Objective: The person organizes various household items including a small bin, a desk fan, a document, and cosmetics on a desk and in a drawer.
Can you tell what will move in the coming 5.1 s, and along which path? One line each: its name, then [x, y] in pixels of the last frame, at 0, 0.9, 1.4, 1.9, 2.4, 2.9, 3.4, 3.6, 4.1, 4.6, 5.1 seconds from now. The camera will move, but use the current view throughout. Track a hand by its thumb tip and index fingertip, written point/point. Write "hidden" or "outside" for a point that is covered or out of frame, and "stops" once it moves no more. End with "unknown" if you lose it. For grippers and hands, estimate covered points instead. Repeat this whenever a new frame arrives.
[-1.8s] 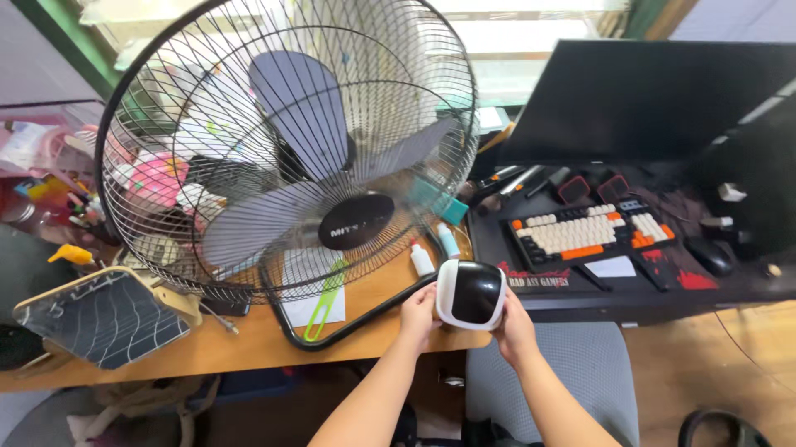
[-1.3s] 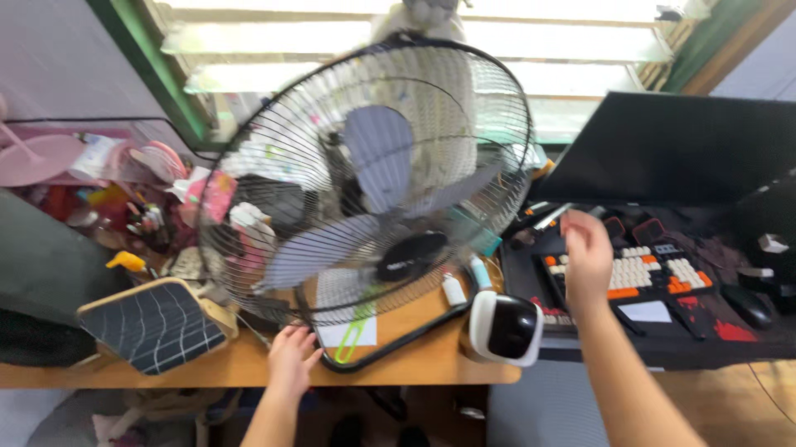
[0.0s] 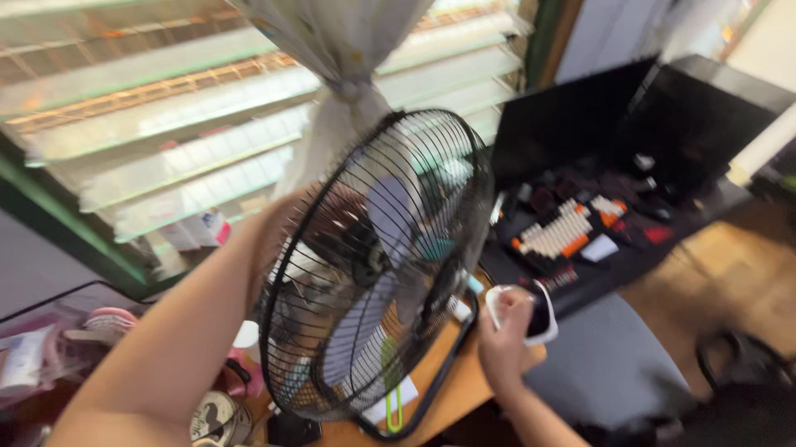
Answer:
black desk fan: [379, 255] [365, 262] [356, 251] [321, 241] [412, 294] outside outside outside outside outside outside
left hand: [353, 197]/[356, 211] [351, 218]/[359, 234] [297, 190]/[307, 201] [259, 250]/[267, 258] [420, 291]/[418, 296] outside outside outside outside outside outside
right hand: [484, 310]/[497, 295] [423, 382]/[416, 388] [419, 378]/[413, 377] [426, 399]/[418, 390] outside outside outside outside outside outside outside

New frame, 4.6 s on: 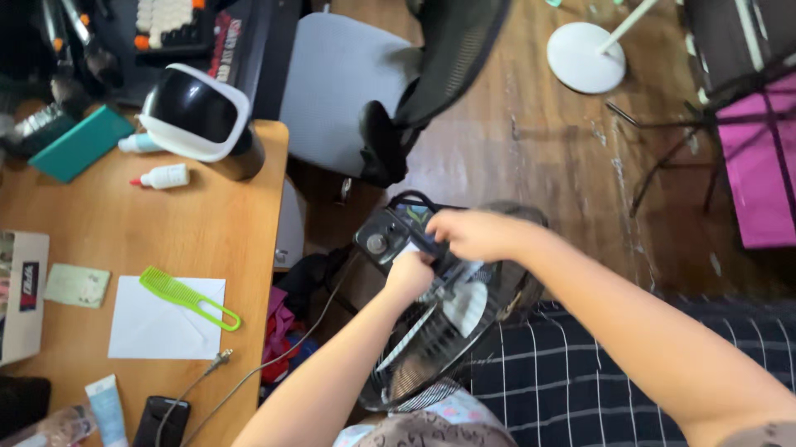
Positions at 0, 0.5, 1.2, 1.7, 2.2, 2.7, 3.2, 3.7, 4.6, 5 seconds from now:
black desk fan: [448, 292] [405, 318] [434, 298] [435, 298] [433, 302] [436, 305] [471, 281] [525, 251] [672, 172] outside
gray fan power cord: [243, 379] [243, 379] [198, 426] [186, 428] [121, 424] [145, 381] [387, 232] [500, 150] [697, 27] outside
left hand: [427, 268]/[433, 263] [379, 278]/[362, 275] [188, 445]/[186, 438] [173, 435]/[164, 428] [110, 426]/[117, 412] [212, 344]/[212, 329] [403, 256]/[401, 241] [462, 209]/[458, 200] [641, 73]/[633, 68] outside
right hand: [456, 244]/[431, 233] [381, 291]/[372, 276] [419, 279]/[415, 284] [425, 284]/[421, 289] [420, 285]/[416, 291] [430, 282]/[424, 286] [480, 261]/[471, 261] [561, 238]/[550, 235] [692, 173]/[686, 183] outside

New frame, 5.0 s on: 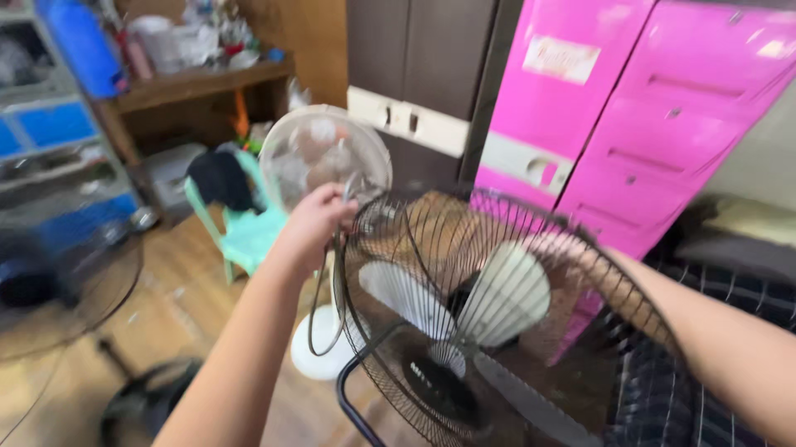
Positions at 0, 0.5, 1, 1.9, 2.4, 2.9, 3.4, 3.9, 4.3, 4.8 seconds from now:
black desk fan: [479, 329] [507, 242] [507, 218] [504, 217] [514, 205] [498, 204] [456, 205] [464, 198] [464, 198] hidden
gray fan power cord: [330, 279] [395, 154] [441, 153] [462, 167] [478, 88] hidden hidden hidden hidden hidden
left hand: [354, 207]/[352, 204] [423, 107]/[422, 106] [456, 117]/[453, 117] [466, 138]/[463, 133] [485, 89]/[476, 91] [609, 106]/[602, 103] [596, 241]/[583, 224] [557, 335]/[539, 321] [537, 388]/[514, 382] outside
right hand: [473, 343]/[476, 347] [521, 198]/[524, 203] [528, 165]/[529, 170] [528, 155]/[524, 163] [553, 123]/[542, 124] [578, 88]/[566, 92] [542, 196]/[533, 195] [545, 259]/[539, 249] [511, 352]/[491, 327] outside

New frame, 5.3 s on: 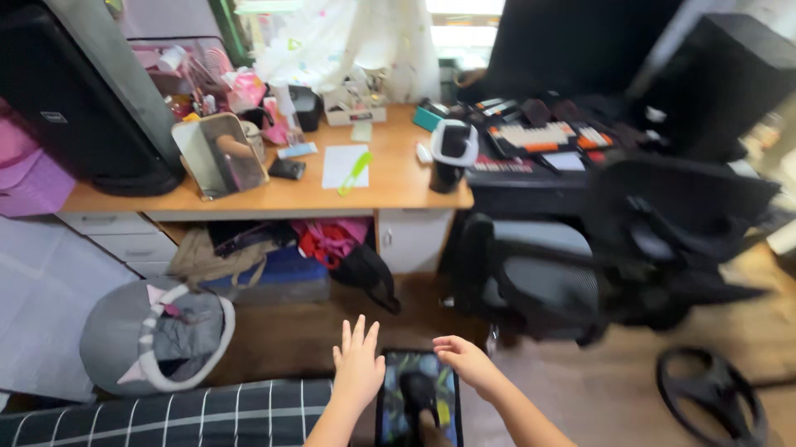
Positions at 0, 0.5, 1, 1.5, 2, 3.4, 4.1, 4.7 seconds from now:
black mini bin body: [446, 171] [446, 171] [446, 171] [446, 171] [446, 171] [469, 284] [515, 252] [532, 151]
white and black swing lid: [454, 142] [454, 142] [454, 142] [454, 142] [454, 142] [454, 142] [567, 188] outside
left hand: [379, 359]/[374, 323] [356, 236]/[349, 215] [352, 166]/[354, 152] [364, 148]/[364, 136] [391, 144]/[395, 136] [467, 277]/[488, 259] [508, 258]/[520, 240] [514, 165]/[528, 139]
right hand: [439, 354]/[432, 344] [396, 222]/[393, 219] [394, 149]/[396, 147] [387, 139]/[389, 139] [410, 130]/[413, 132] [477, 291]/[479, 297] [509, 314]/[537, 312] [583, 177]/[605, 184]

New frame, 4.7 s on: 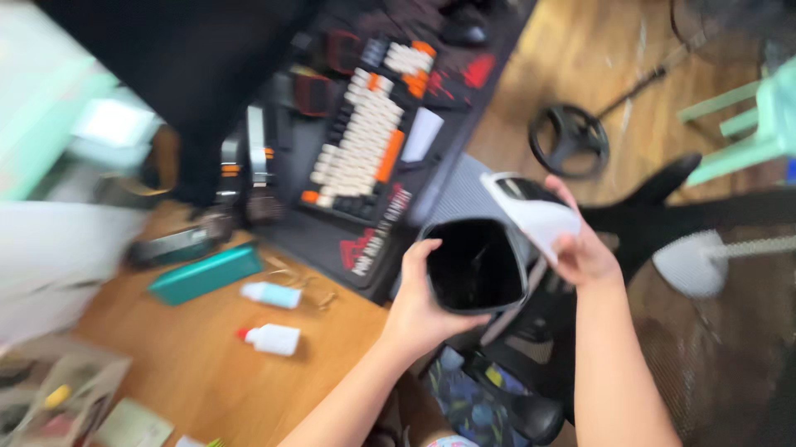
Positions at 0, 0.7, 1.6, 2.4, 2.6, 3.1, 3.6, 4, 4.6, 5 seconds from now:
black mini bin body: [473, 268] outside [239, 431] outside outside outside outside outside [181, 351] [136, 325]
white and black swing lid: [532, 214] outside outside outside outside outside outside outside [77, 411] [35, 361]
left hand: [482, 319]/[431, 239] outside outside outside outside outside outside outside [136, 410]/[132, 380] [97, 371]/[96, 351]
right hand: [565, 236]/[548, 182] outside/[158, 387] [280, 432]/[196, 360] outside/[112, 446] outside outside [243, 446]/[158, 438] [252, 416]/[238, 398] [193, 299]/[183, 300] [146, 270]/[136, 275]

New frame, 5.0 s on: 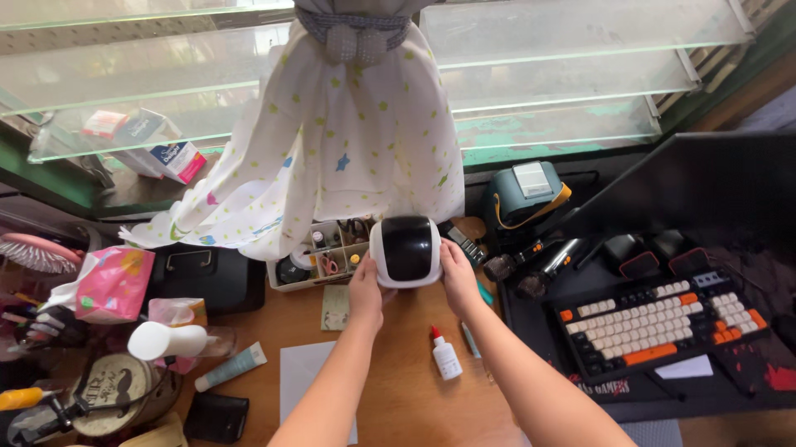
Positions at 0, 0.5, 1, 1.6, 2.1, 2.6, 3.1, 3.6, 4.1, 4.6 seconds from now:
black mini bin body: [404, 261] [405, 241] [408, 238] [405, 240] [405, 240] [405, 240] [405, 240] hidden hidden hidden
white and black swing lid: [405, 250] [411, 224] [414, 221] [409, 223] [409, 223] [409, 223] hidden hidden hidden hidden
dark jar with black lid: [464, 243] [459, 231] [466, 250] [443, 293] [321, 336] outside outside outside outside outside
teal rectangular case: [483, 293] [452, 273] [433, 297] [433, 297] [433, 297] [433, 297] hidden hidden hidden hidden
left hand: [372, 261]/[375, 250] [370, 239]/[376, 228] [374, 236]/[378, 225] [348, 334]/[348, 319] [301, 378]/[282, 345] outside outside outside outside outside
right hand: [446, 245]/[433, 239] [452, 252]/[456, 232] [452, 268]/[460, 262] [440, 319]/[455, 266] [325, 368]/[319, 298] outside outside outside outside outside

